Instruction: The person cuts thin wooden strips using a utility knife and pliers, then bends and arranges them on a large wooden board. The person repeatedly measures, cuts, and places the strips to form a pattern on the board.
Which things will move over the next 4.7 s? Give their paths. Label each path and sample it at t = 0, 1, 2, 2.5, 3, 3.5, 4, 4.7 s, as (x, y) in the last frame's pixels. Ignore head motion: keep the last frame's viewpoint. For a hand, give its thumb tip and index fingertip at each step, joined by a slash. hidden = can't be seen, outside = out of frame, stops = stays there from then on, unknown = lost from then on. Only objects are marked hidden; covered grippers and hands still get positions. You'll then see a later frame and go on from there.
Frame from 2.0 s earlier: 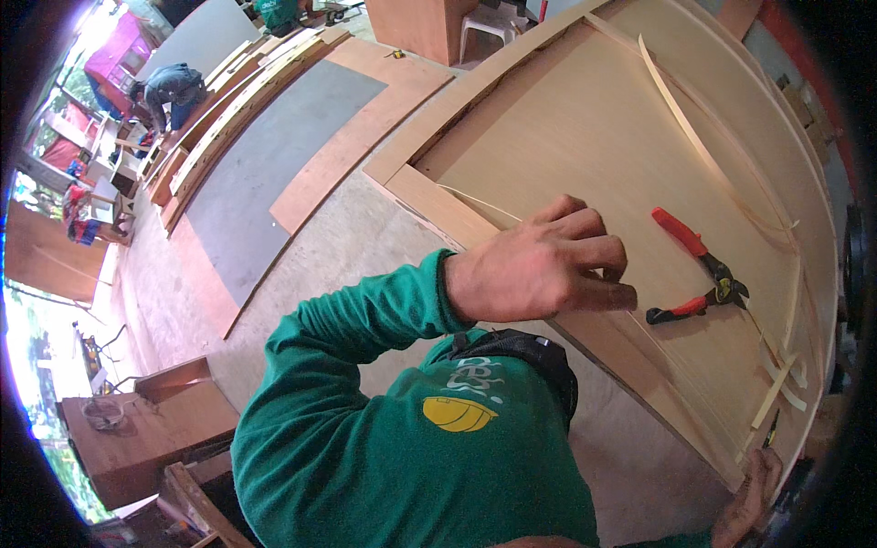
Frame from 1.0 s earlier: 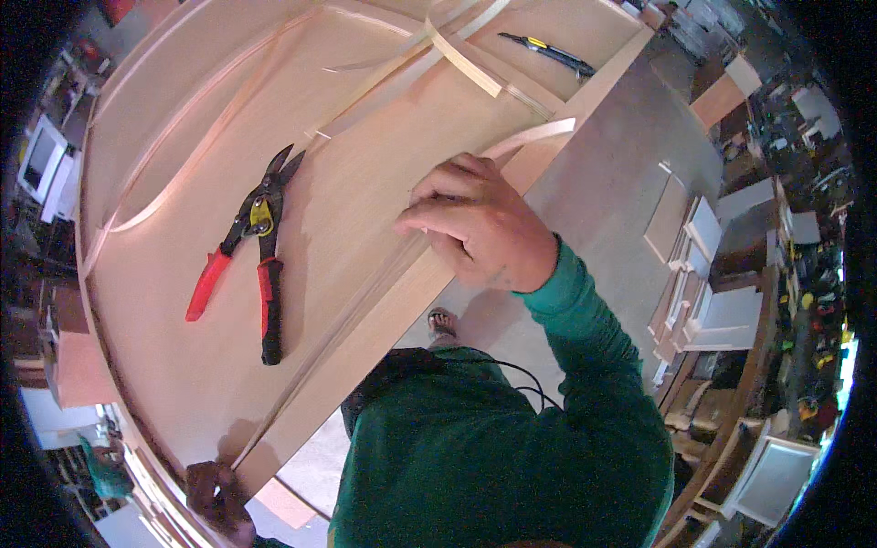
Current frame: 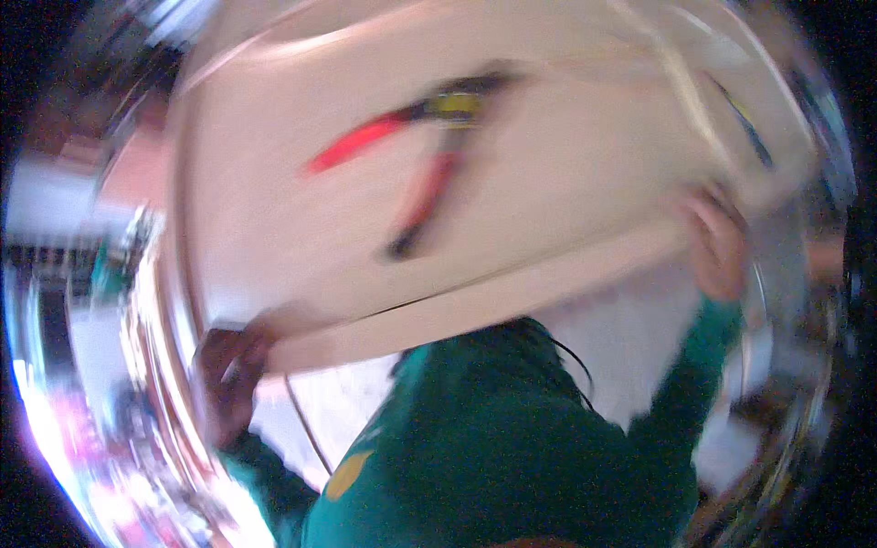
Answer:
long thin wooden veneer strip: (480, 285) (411, 294) (321, 325) (495, 277) (550, 275) (482, 377) (502, 393) (496, 394)
left hand: (264, 344)/(262, 335) (316, 369)/(281, 325) (254, 367)/(224, 326) (231, 358)/(222, 324) (187, 344)/(190, 336) (180, 360)/(171, 352) (174, 362)/(170, 354) (184, 359)/(183, 354)
right hand: (693, 220)/(684, 205) (701, 206)/(695, 165) (334, 327)/(329, 311) (498, 320)/(531, 260) (663, 282)/(667, 222) (694, 266)/(680, 222) (710, 256)/(694, 224) (707, 257)/(694, 226)

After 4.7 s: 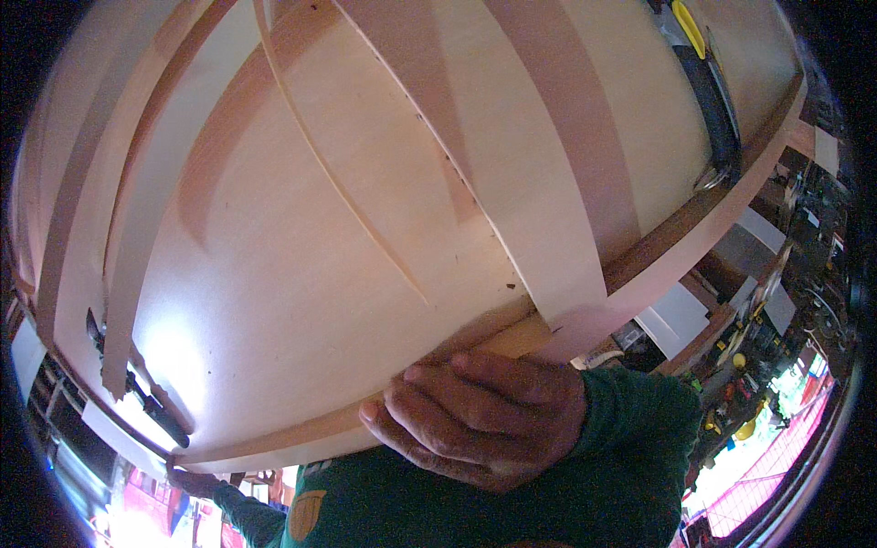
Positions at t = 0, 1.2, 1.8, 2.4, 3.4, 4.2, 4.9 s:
long thin wooden veneer strip: (326, 425) (283, 417) (254, 424) (274, 485) hidden (110, 382) (105, 396)
pale flat veneer strip: (178, 130) (178, 130) (178, 130) (178, 130) outside outside outside
left hand: (174, 462)/(171, 455) (176, 456)/(176, 457) (175, 456)/(176, 453) (221, 504)/(178, 465) unknown
right hand: (419, 434)/(383, 406) (461, 394)/(483, 336) (449, 382)/(457, 344) (472, 480)/(439, 533) (720, 25)/(714, 15) unknown

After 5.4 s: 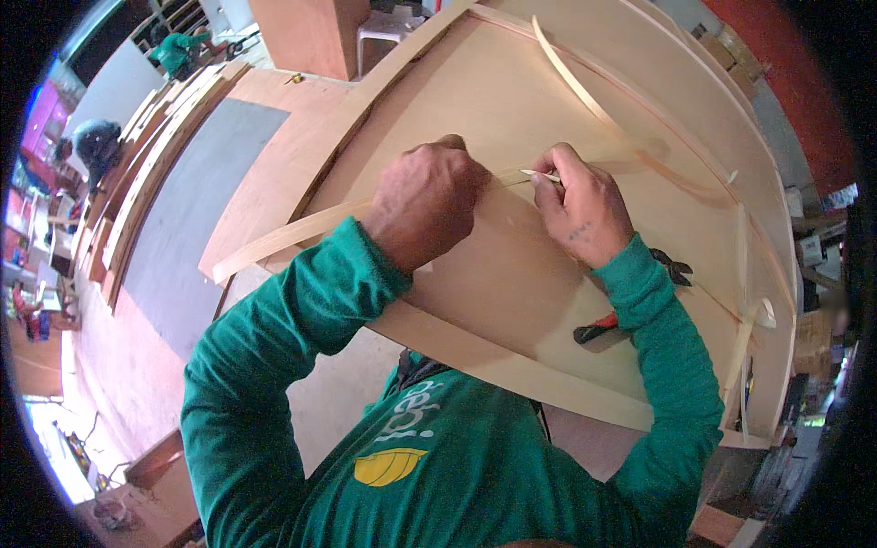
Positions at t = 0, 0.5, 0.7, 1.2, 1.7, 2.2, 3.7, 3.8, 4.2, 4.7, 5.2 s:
long thin wooden veneer strip: (496, 179) (495, 181) (496, 180) (492, 183) (491, 182) (492, 184) (652, 91) (658, 98) (664, 157) stops
short pencil: (541, 175) (526, 175) (525, 179) (518, 180) (518, 179) (519, 187) (732, 463) (727, 477) (733, 466) (738, 456) (742, 449)
left hand: (461, 196)/(471, 191) (459, 194)/(462, 192) (465, 192)/(468, 193) (465, 191)/(465, 194) (465, 191)/(463, 194) (467, 188)/(463, 192) (624, 70)/(639, 65) (621, 76)/(638, 70) (626, 68)/(642, 44) (688, 355)/(706, 314) outside/(667, 543)
right hand: (542, 180)/(548, 168) (524, 178)/(531, 167) (523, 180)/(532, 171) (516, 182)/(524, 173) (516, 183)/(526, 173) (518, 191)/(526, 182) (729, 463)/(737, 453) (722, 480)/(732, 471) outside (692, 539)/(695, 531) (746, 439)/(742, 440)

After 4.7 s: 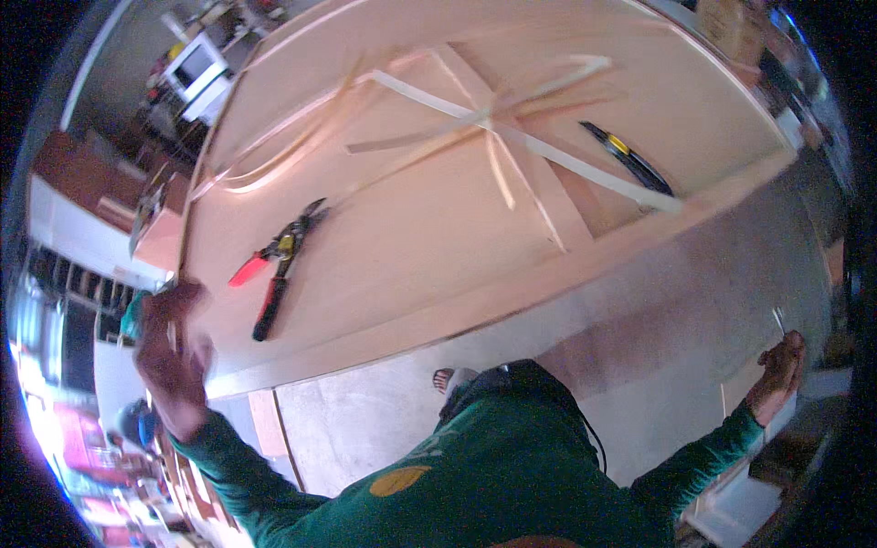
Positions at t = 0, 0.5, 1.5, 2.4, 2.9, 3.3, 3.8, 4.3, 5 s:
short pencil: (654, 235) (693, 207) (697, 224) (695, 221) (695, 222) (696, 220) (695, 220) (705, 227) (706, 223)
left hand: (198, 316)/(190, 289) (404, 517)/(429, 500) (193, 432)/(206, 423) (202, 389)/(203, 375) (210, 378)/(205, 356) (232, 389)/(218, 348) (220, 395)/(207, 353) (310, 359)/(294, 340) (305, 346)/(302, 332)
right hand: (792, 347)/(791, 332) (676, 192)/(680, 197) (688, 197)/(687, 205) (683, 198)/(683, 203) (685, 196)/(684, 205) (686, 196)/(684, 203) (687, 198)/(685, 203) (696, 206)/(696, 205) (695, 203)/(695, 204)

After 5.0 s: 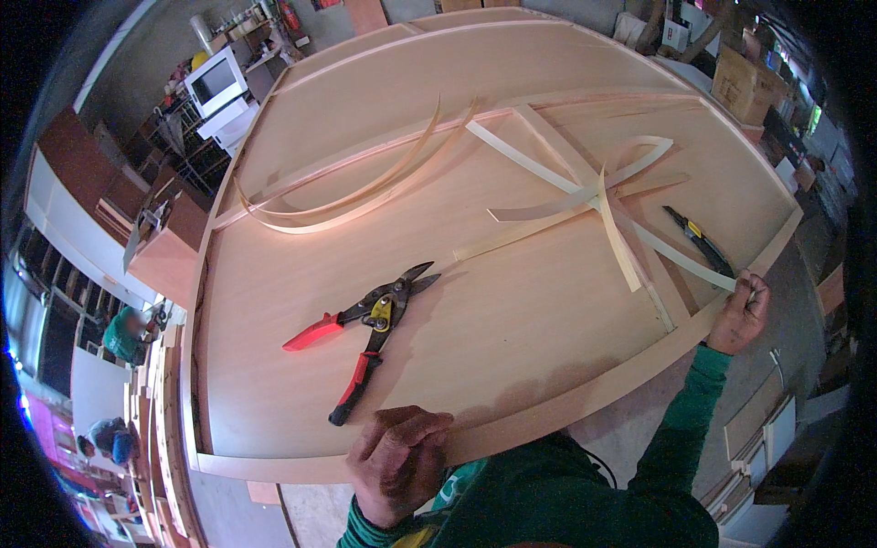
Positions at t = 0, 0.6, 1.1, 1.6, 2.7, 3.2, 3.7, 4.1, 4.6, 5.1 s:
curved wooden veneer strip: (603, 185) (603, 185) (603, 185) (603, 185) (603, 185) (603, 185) (603, 185) (603, 185) (603, 185) (589, 169)
short pencil: (752, 295) (752, 297) (747, 298) (740, 292) (764, 289) (784, 234) hidden hidden hidden (654, 139)
left hand: (432, 432)/(437, 418) (455, 437)/(455, 425) (416, 436)/(437, 413) (425, 437)/(439, 421) (306, 475)/(256, 432) (316, 372)/(262, 359) (297, 289)/(235, 298) (495, 331)/(224, 380) unknown
right hand: (746, 278)/(744, 279) (744, 280)/(744, 280) (740, 276)/(739, 279) (735, 275)/(738, 275) (756, 273)/(755, 274) (773, 237)/(773, 224) (770, 246)/(771, 238) (761, 173)/(764, 182) (687, 128)/(684, 123) (646, 145)/(641, 138)

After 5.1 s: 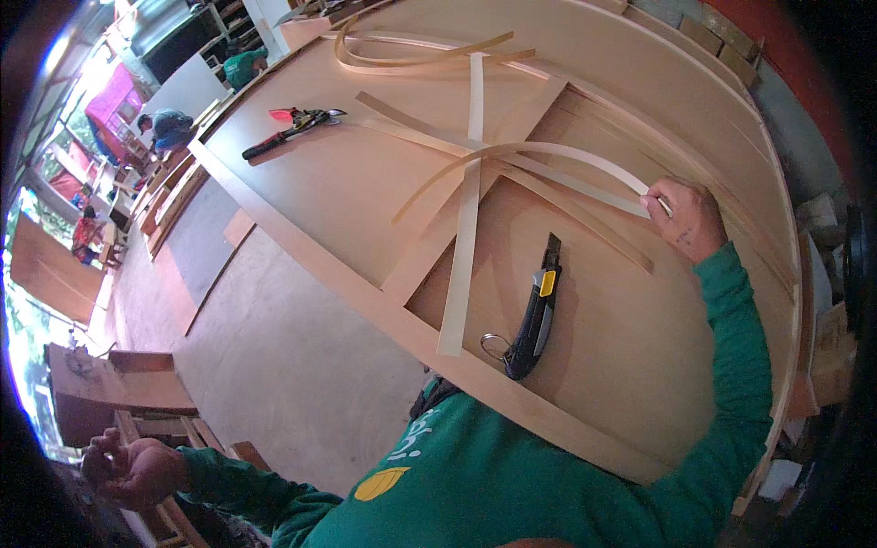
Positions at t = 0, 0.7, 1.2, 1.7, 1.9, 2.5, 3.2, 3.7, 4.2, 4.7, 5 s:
curved wooden veneer strip: (528, 147) (548, 151) (574, 148) (524, 23) (514, 73) (368, 344) (331, 386) (314, 383) (293, 402) (205, 379) (255, 399)
left hand: (98, 445)/(93, 469) (282, 224)/(284, 197) (414, 210)/(412, 214) (253, 234)/(283, 193) (186, 285)/(196, 242) (238, 323)/(239, 314) (227, 333)/(234, 325) (206, 300)/(214, 299) (198, 301)/(211, 293) (176, 347)/(180, 335) (217, 351)/(226, 342)
right hand: (643, 198)/(652, 194) (706, 189)/(711, 183) (701, 217)/(703, 207) unknown

